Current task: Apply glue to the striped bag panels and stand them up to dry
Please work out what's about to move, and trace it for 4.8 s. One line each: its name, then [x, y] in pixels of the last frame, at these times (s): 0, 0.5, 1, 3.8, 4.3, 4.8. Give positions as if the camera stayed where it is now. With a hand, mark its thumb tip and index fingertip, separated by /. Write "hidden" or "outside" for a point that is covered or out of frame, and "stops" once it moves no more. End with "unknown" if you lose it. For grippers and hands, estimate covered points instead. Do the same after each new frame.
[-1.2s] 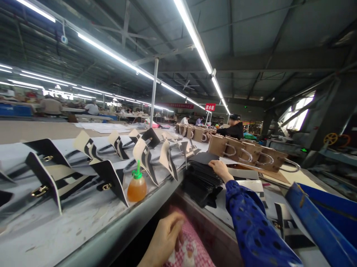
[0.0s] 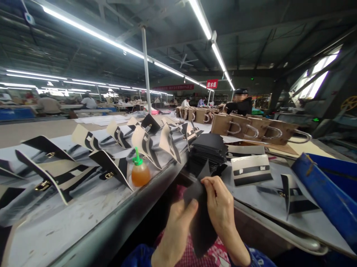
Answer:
black lining sheet: [201, 211] [202, 217] [182, 217] hidden hidden [199, 247]
striped bag panel with wrapped handle: hidden hidden hidden hidden [175, 185] [204, 203]
left hand: [200, 195]/[207, 194] [193, 197]/[198, 195] [168, 210]/[157, 200] unknown
right hand: [205, 179]/[201, 185] [208, 179]/[203, 183] [223, 184]/[227, 191] unknown

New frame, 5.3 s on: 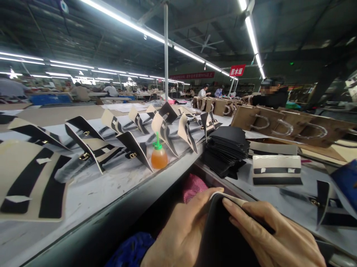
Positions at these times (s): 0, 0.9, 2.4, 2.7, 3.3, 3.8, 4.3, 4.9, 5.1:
black lining sheet: [223, 237] [222, 244] [225, 237] [233, 235] [217, 230] [220, 231] [231, 232] [239, 231] [240, 228]
striped bag panel with wrapped handle: [228, 197] [223, 202] [218, 208] [224, 213] [217, 199] [235, 209] [233, 201] [236, 200] [241, 201]
left hand: [218, 213]/[221, 192] [212, 207]/[215, 207] [190, 213]/[197, 209] [193, 225]/[207, 216] [194, 208]/[203, 213] [192, 220]/[201, 220] [183, 205]/[191, 212] [218, 202]/[227, 212] [219, 204]/[232, 208]
right hand: [238, 218]/[220, 200] [232, 219]/[214, 202] [243, 200]/[243, 201] [243, 200]/[231, 195] [234, 200]/[225, 193] [274, 231]/[267, 229] [286, 229]/[285, 225] [299, 215]/[296, 216] [298, 206]/[296, 211]

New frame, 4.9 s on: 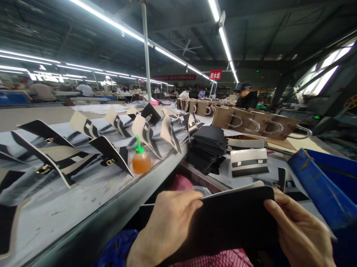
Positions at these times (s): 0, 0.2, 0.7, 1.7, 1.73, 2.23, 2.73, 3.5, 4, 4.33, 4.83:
black lining sheet: [218, 222] [217, 220] [225, 220] [240, 227] [241, 229] [212, 215] hidden hidden hidden hidden hidden
striped bag panel with wrapped handle: [215, 194] [218, 194] [227, 187] [246, 189] [247, 189] [223, 213] [208, 203] [195, 208] [199, 209] [310, 171] hidden
left hand: [198, 199]/[207, 207] [199, 201]/[211, 202] [219, 197]/[231, 189] [237, 199]/[250, 195] [237, 197]/[250, 195] [226, 177]/[224, 187] [190, 174]/[192, 160] [175, 175]/[172, 174] unknown
right hand: [262, 199]/[261, 200] [261, 192]/[260, 196] [259, 191]/[261, 201] [252, 196]/[257, 212] [254, 196]/[258, 212] [217, 198]/[205, 196] [217, 182]/[218, 188] [186, 177]/[192, 181] [233, 215]/[227, 208] outside [235, 140]/[237, 137]

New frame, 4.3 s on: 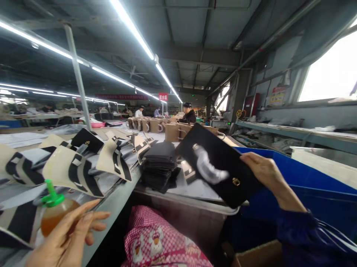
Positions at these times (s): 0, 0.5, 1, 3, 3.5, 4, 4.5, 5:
black lining sheet: [161, 150] [161, 150] [158, 150] hidden hidden outside outside outside
striped bag panel with wrapped handle: hidden hidden hidden hidden hidden [158, 224] [148, 222] [149, 223]
right hand: [242, 156]/[239, 161] [180, 152]/[181, 149] [161, 157]/[162, 154] unknown

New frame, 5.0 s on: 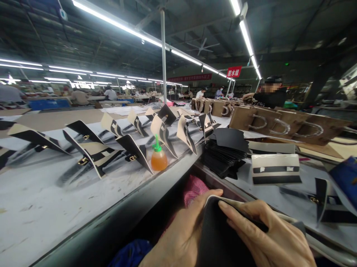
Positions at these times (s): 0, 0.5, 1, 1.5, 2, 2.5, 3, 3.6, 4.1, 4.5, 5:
black lining sheet: [223, 237] [225, 238] [224, 240] [226, 243] [227, 242] [230, 245] [221, 240] [221, 241] [216, 240] [216, 237] [210, 233]
striped bag panel with wrapped handle: [231, 202] [231, 203] [229, 203] [228, 205] [231, 205] [228, 207] [220, 204] [218, 214] [211, 204] [214, 202] [205, 209]
left hand: [217, 220]/[219, 194] [220, 223]/[224, 197] [209, 217]/[224, 196] [225, 213]/[224, 214] [204, 204]/[212, 206] [207, 210]/[216, 205] [192, 204]/[198, 205] [192, 213]/[200, 216] [189, 205]/[195, 208] [180, 197]/[186, 202] unknown
right hand: [240, 218]/[218, 203] [240, 218]/[215, 204] [240, 220]/[219, 200] [234, 220]/[213, 199] [246, 214]/[250, 200] [240, 204]/[244, 196] [247, 206]/[244, 200] [243, 208]/[236, 202] [240, 206]/[232, 207] [256, 215]/[252, 204] [255, 208]/[243, 201]

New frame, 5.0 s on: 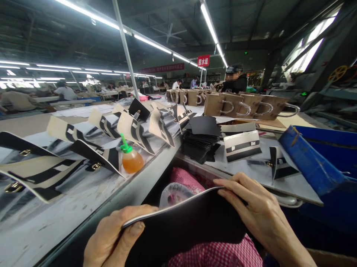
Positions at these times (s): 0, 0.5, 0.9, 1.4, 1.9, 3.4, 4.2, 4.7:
black lining sheet: [187, 222] [186, 212] [192, 203] [181, 194] [182, 192] [211, 210] [225, 222] [201, 211]
striped bag panel with wrapped handle: [181, 200] [178, 193] [183, 189] [173, 182] [187, 163] [208, 187] [223, 190] [219, 205]
right hand: [223, 187]/[214, 183] [212, 179]/[208, 183] [206, 181]/[203, 183] [219, 175]/[219, 163] [213, 176]/[213, 179] [232, 180]/[238, 195] [228, 187]/[234, 208] [205, 205]/[201, 200]

